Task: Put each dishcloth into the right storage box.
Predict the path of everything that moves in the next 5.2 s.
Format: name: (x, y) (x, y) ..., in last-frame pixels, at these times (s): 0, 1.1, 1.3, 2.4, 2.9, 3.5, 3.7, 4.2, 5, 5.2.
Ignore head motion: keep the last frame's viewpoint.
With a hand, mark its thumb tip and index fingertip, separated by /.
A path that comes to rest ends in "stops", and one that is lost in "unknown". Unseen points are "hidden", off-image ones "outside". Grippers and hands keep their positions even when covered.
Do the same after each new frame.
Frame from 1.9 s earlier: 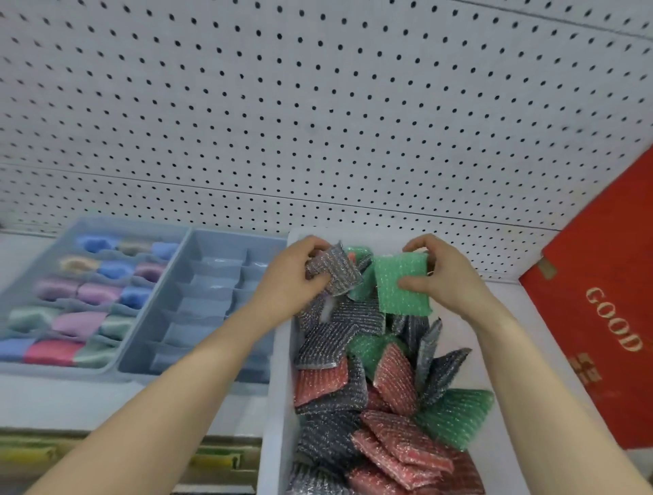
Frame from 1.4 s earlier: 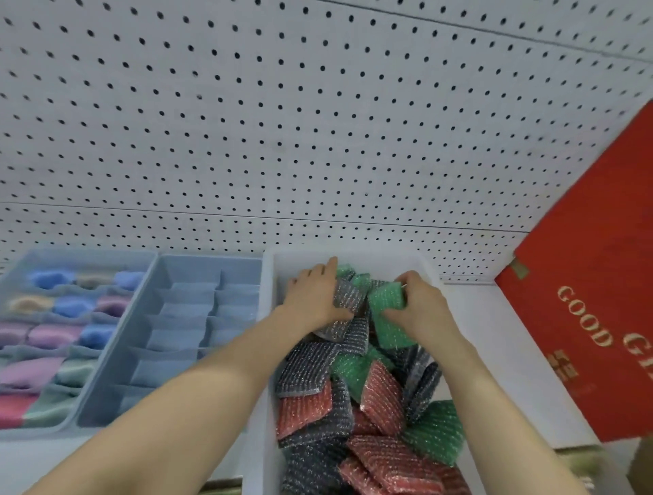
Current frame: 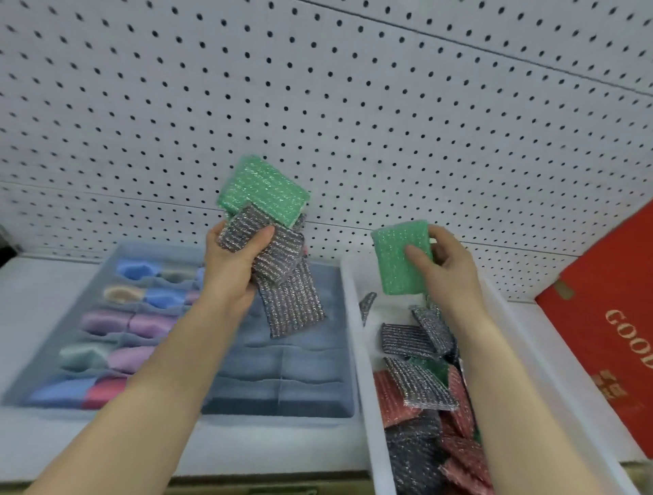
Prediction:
green dishcloth: (401, 257) (232, 268) (211, 263) (200, 251) stops
gray dishcloth: (292, 300) (146, 321) (149, 316) (222, 265) (193, 263) stops
green dishcloth: (263, 190) (142, 219) (138, 213) (146, 223) (162, 234) (236, 257) (234, 262) (232, 275) (198, 268) (198, 268)
gray dishcloth: hidden hidden hidden hidden hidden (168, 240) (167, 241) (166, 238) (248, 267) (237, 283)
green dishcloth: hidden hidden hidden hidden hidden (68, 226) (67, 226) (63, 222) (86, 229) (98, 236)
gray dishcloth: (263, 243) (172, 276) (175, 267) (176, 277) (181, 288) (166, 285) (166, 284) (167, 284) (162, 288) (168, 292)
left hand: (276, 234)/(245, 223) (178, 264)/(167, 259) (181, 255)/(166, 252) (178, 264)/(165, 260) (194, 276)/(161, 251) (180, 274)/(154, 252) (178, 274)/(154, 253) (180, 276)/(154, 252) (177, 279)/(150, 251) (171, 286)/(153, 256)
right hand: (410, 249)/(410, 232) (276, 279)/(259, 262) (241, 274)/(242, 270) (261, 269)/(253, 258) (236, 233)/(239, 228) (273, 261)/(275, 253) (272, 268)/(272, 254) (266, 291)/(265, 284) (274, 264)/(273, 249) (260, 285)/(254, 270)

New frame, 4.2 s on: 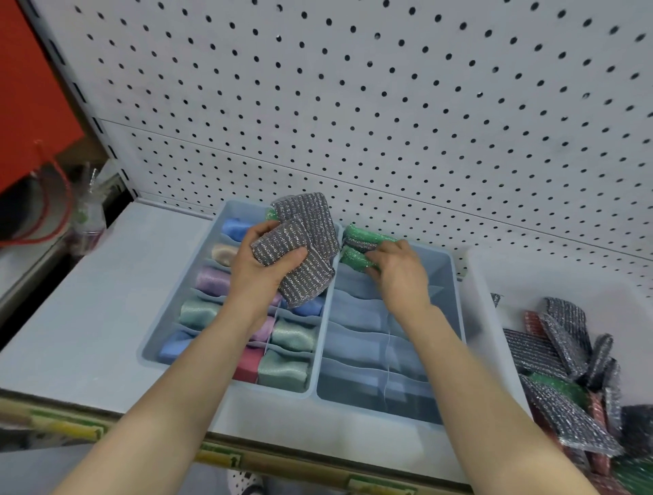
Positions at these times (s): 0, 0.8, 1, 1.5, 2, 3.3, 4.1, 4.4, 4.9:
gray dishcloth: (309, 216) (382, 254) (359, 267) (362, 265) stops
green dishcloth: (271, 212) (297, 218) (301, 222) (319, 228) (394, 245) (362, 271) stops
gray dishcloth: (293, 260) (289, 264) (292, 267) (305, 280) (289, 273) (344, 290) (350, 282) (350, 284) (346, 277)
red dishcloth: hidden (318, 247) (320, 250) (336, 263) (323, 260) (331, 250) (292, 243) (294, 243) (378, 289)
left hand: (304, 252)/(280, 224) (302, 256)/(279, 223) (293, 262)/(280, 228) (303, 279)/(299, 234) (284, 268)/(273, 229) (323, 279)/(316, 266) (274, 265)/(266, 244) (272, 265)/(268, 244) (334, 302)/(341, 268)
right hand: (370, 273)/(370, 265) (395, 250)/(398, 233) (372, 269)/(367, 252) (347, 247)/(347, 239) (415, 249)/(417, 233) (355, 289)/(349, 274) (368, 299)/(360, 285) (373, 301)/(370, 297) (386, 291)/(384, 276)

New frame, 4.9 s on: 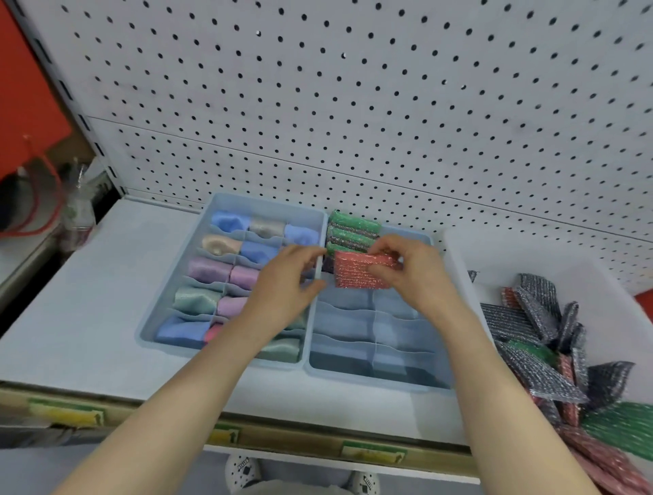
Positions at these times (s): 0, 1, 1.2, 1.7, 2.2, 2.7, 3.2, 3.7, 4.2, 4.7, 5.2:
red dishcloth: (363, 270) (361, 279) (342, 274) stops
gray dishcloth: hidden hidden hidden outside outside outside outside outside outside (581, 303) (348, 304)
gray dishcloth: hidden hidden hidden hidden hidden hidden hidden hidden (606, 313) (432, 270) (295, 267)
gray dishcloth: hidden hidden hidden hidden hidden hidden hidden hidden (625, 248) (393, 203) (241, 204)
red dishcloth: hidden hidden hidden hidden hidden (549, 319) (561, 291) (576, 258) (594, 218) (356, 176) (221, 181)
gray dishcloth: hidden hidden hidden hidden hidden hidden hidden hidden (546, 205) (303, 198) (165, 209)
gray dishcloth: hidden hidden hidden hidden hidden hidden hidden hidden (561, 256) (359, 221) (238, 227)
gray dishcloth: hidden hidden hidden hidden hidden hidden hidden hidden (526, 293) (350, 280) (237, 285)
left hand: (321, 282)/(326, 250) (368, 289)/(382, 259) (490, 312)/(509, 285) (588, 319)/(541, 321) (560, 284)/(552, 290) (557, 277)/(548, 271) (580, 340)/(530, 282) (572, 341)/(562, 312) (569, 266)/(533, 227) (369, 234)/(332, 213) (239, 240)/(213, 216)
right hand: (369, 269)/(367, 255) (499, 272)/(500, 254) (604, 329)/(603, 307) (603, 371)/(594, 344) outside outside outside outside outside (517, 268)/(528, 256) (360, 279)/(357, 267)

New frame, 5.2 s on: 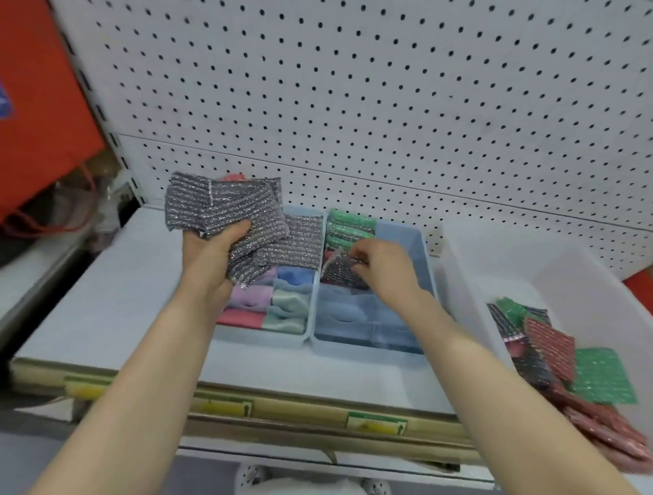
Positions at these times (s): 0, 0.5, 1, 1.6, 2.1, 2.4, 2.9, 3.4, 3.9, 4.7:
gray dishcloth: (344, 269) (317, 266) stops
gray dishcloth: (298, 242) (301, 255) (339, 270) (329, 272) stops
gray dishcloth: (252, 190) (261, 196) (243, 189) (265, 201) (292, 217) (307, 217) (323, 218) (327, 289) (309, 295) (309, 295)
red dishcloth: (234, 178) (255, 186) (242, 180) (260, 191) (304, 207) (322, 207) (298, 199) (275, 191) (316, 221) (339, 296)
gray dishcloth: (188, 201) (211, 203) (198, 200) (217, 207) (261, 209) (283, 200) (276, 202) (236, 197) (278, 213) (245, 211)
gray dishcloth: (248, 216) (265, 229) (253, 221) (268, 232) (297, 253) (303, 252) (305, 244) (275, 234) (296, 263) (272, 254)
gray dishcloth: (248, 267) (259, 277) (261, 267) (272, 277) (285, 296) (290, 295) (298, 286) (275, 276) (277, 305) (264, 297)
left hand: (250, 226)/(226, 209) (266, 234)/(246, 214) (257, 229)/(235, 209) (272, 238)/(251, 221) (300, 261)/(277, 231) (302, 252)/(288, 219) (294, 233)/(290, 217) (262, 225)/(253, 209) (284, 250)/(290, 233) (261, 240)/(256, 225)
right hand: (357, 265)/(353, 255) (322, 229)/(325, 215) (361, 269)/(360, 260) (349, 283)/(347, 276) (322, 224)/(320, 211) (329, 224)/(329, 225) (342, 232)/(340, 226) (345, 296)/(342, 281) (335, 222)/(334, 216) (348, 286)/(338, 270)

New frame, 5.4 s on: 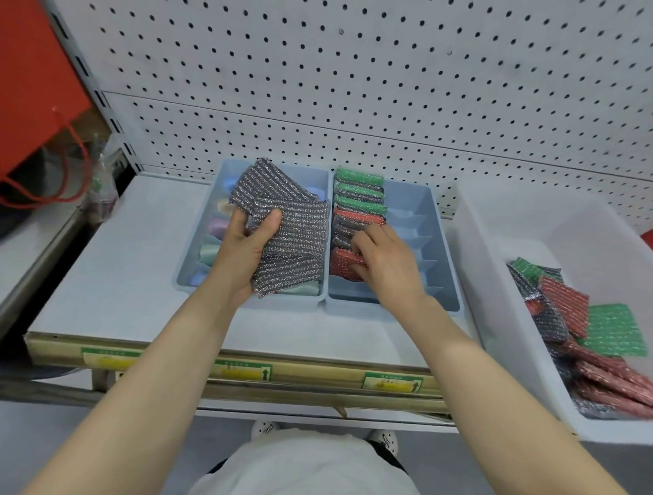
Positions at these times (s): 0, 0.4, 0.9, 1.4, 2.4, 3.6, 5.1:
red dishcloth: (347, 264) (365, 256) stops
gray dishcloth: (265, 184) (313, 194) (354, 246) (353, 266) (361, 267) stops
gray dishcloth: (292, 227) (324, 250) (274, 209) (279, 201) (344, 227) (358, 279) (358, 279)
gray dishcloth: (287, 272) (299, 285) (277, 252) (281, 247) (314, 265) (338, 246) (357, 290)
left hand: (278, 213)/(272, 197) (321, 229)/(312, 208) (257, 216)/(256, 203) (266, 211)/(260, 192) (323, 262)/(330, 212) (324, 251)/(326, 221) (333, 290)/(338, 255)
right hand: (358, 272)/(363, 252) (341, 200)/(338, 202) (368, 255)/(370, 239) (370, 264)/(366, 255) (351, 235)/(358, 220) (352, 246)/(359, 209) (378, 268)/(370, 264)

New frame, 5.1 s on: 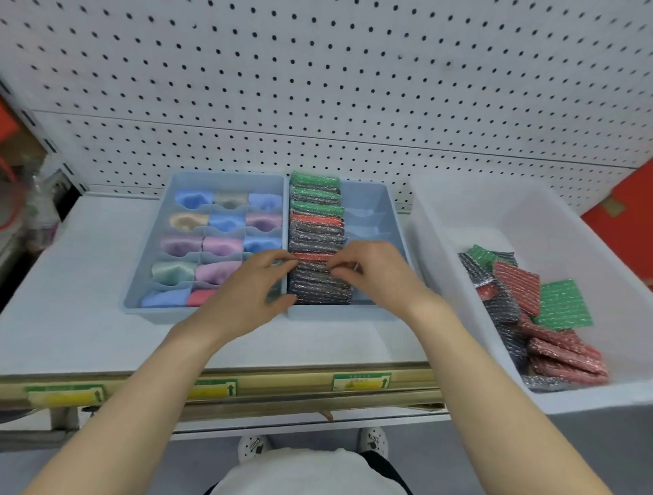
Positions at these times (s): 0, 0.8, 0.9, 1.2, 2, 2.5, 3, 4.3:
red dishcloth: (517, 287) (523, 289) (529, 276) (572, 237) (577, 216) (549, 240) (576, 198) (310, 291)
bunch of red and gray dishcloths: (490, 291) (497, 302) (503, 297) (552, 253) (493, 253) (499, 259) (507, 187) (243, 211)
left hand: (293, 296)/(296, 260) (498, 333)/(489, 273) (496, 318)/(483, 277) (520, 242)/(519, 226) (510, 255)/(455, 215) (515, 260)/(478, 209) (503, 183)/(450, 139) (241, 201)/(203, 187)
right hand: (335, 269)/(328, 267) (529, 301)/(510, 272) (532, 289)/(522, 271) (565, 246)/(564, 223) (576, 218)/(577, 193) (551, 242)/(550, 228) (577, 196)/(576, 187) (319, 293)/(308, 277)

